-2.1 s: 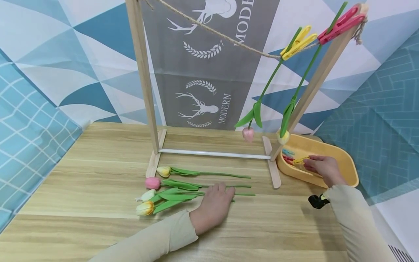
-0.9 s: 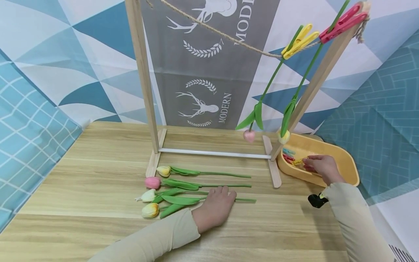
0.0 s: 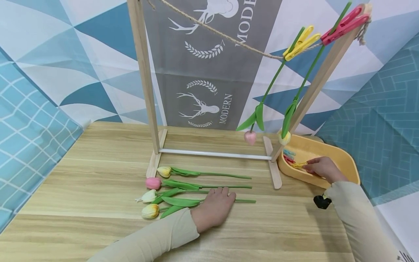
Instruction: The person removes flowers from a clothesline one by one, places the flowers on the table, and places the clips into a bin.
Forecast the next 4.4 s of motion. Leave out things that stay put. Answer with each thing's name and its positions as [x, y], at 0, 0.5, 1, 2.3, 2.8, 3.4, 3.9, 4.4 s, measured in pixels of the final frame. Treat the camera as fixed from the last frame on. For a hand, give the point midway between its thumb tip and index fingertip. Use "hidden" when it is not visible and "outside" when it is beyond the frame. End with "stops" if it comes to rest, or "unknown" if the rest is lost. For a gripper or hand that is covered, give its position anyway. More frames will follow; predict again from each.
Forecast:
left hand: [225, 205] [225, 206] [223, 204] [216, 142] [233, 111] [253, 86] [272, 70] [282, 66]
right hand: [304, 167] [303, 170] [303, 171] [313, 116] [315, 75] [320, 27] [310, 25] [303, 30]

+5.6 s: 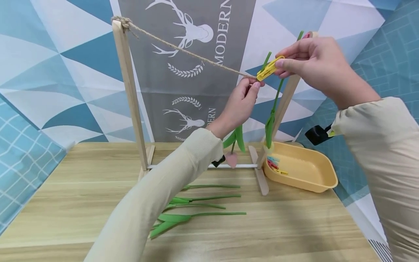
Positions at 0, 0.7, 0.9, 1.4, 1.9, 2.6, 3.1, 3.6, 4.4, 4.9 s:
pale pink tulip: [238, 128] [218, 134] [203, 134] [192, 151] [188, 175] [178, 203] [182, 212] [181, 214] stops
yellow clothespin: [270, 68] [285, 54] [291, 58] [304, 82] [312, 114] [296, 150] [291, 159] [289, 165] [284, 168] [284, 169]
left hand: [259, 84] [246, 98] [243, 112] [233, 147] [225, 178] [216, 203] [217, 216] [216, 221] [217, 223] [216, 225]
right hand: [274, 61] [294, 47] [300, 52] [314, 79] [319, 112] [302, 148] [298, 159] [292, 164] [288, 166] [288, 167]

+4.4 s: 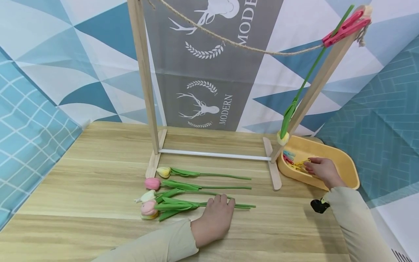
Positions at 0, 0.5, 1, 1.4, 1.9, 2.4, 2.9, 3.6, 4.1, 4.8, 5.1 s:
pale pink tulip: [192, 207] [192, 209] [190, 213] [188, 220] [185, 219] [187, 233] stops
left hand: [226, 214] [224, 216] [224, 217] [225, 217] [225, 216] [224, 214] [222, 212] [226, 182] [236, 140] [267, 102] [283, 91]
right hand: [306, 162] [305, 163] [304, 167] [304, 168] [304, 169] [304, 168] [305, 168] [313, 149] [331, 117] [365, 53] [377, 21]

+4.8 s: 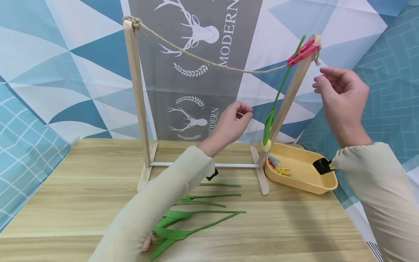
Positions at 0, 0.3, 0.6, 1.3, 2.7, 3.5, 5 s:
pale yellow tulip: [273, 110] [273, 110] [273, 110] [274, 114] [263, 121] [237, 135] [190, 180]
red clothespin: [303, 52] [303, 52] [303, 52] [302, 55] [303, 54] [320, 45] [302, 140]
left hand: [248, 113] [260, 103] [268, 94] [282, 86] [281, 84] [265, 100] [220, 179]
right hand: [319, 71] [324, 48] [318, 35] [306, 42] [311, 42] [333, 35] [306, 140]

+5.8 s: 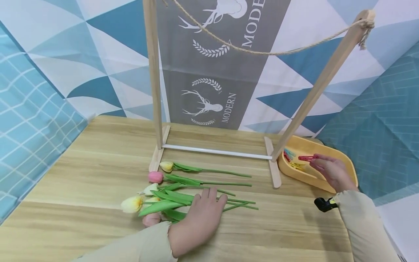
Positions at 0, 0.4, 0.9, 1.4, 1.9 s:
pale yellow tulip: [182, 204] [177, 224] [176, 232] stops
left hand: [216, 207] [208, 229] [206, 239] [209, 246] [208, 242]

